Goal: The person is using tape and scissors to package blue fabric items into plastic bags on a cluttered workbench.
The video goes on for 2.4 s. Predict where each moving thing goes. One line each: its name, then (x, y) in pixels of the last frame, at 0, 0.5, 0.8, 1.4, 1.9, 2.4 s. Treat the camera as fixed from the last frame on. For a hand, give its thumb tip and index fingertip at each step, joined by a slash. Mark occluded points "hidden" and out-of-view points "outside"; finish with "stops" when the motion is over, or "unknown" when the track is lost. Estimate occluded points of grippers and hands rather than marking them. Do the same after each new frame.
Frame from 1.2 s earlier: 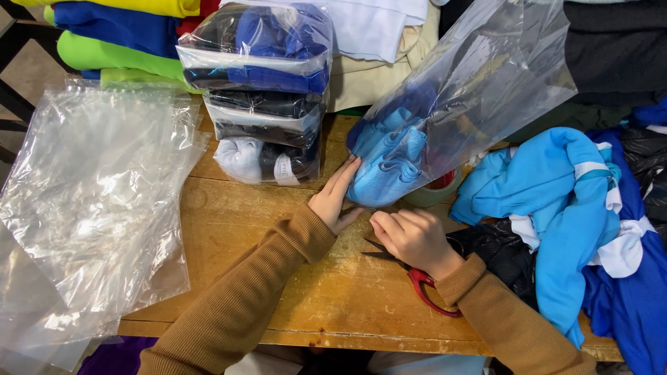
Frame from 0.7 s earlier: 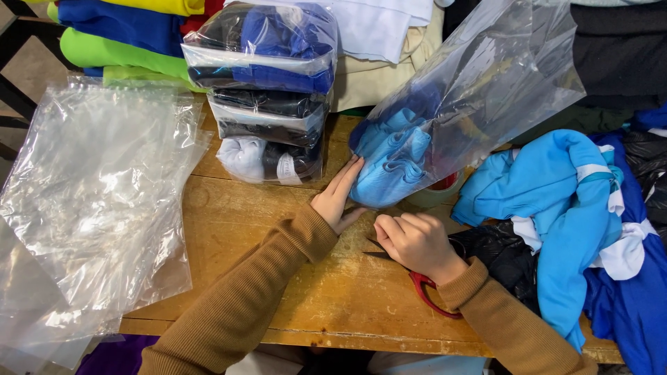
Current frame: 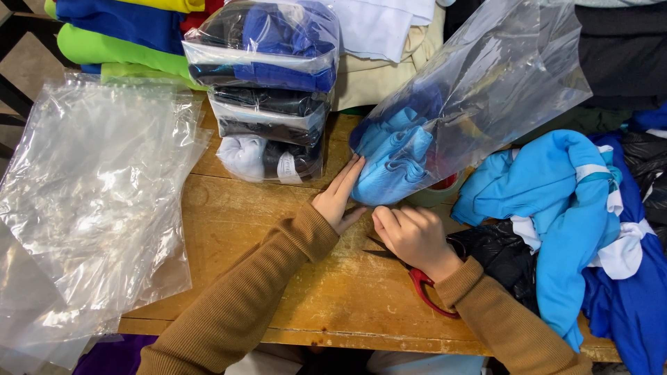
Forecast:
clear plastic bag with folded blue fabric: (450, 111) (450, 111) (449, 110) (429, 103) (443, 111) (447, 111)
left hand: (365, 207)/(366, 159) (371, 220)/(367, 158) (370, 209)/(364, 158) stops
right hand: (379, 214)/(386, 222) (376, 210)/(386, 220) (379, 213)/(384, 216) (381, 210)/(384, 207) (388, 215)/(397, 209) (380, 211)/(382, 211)

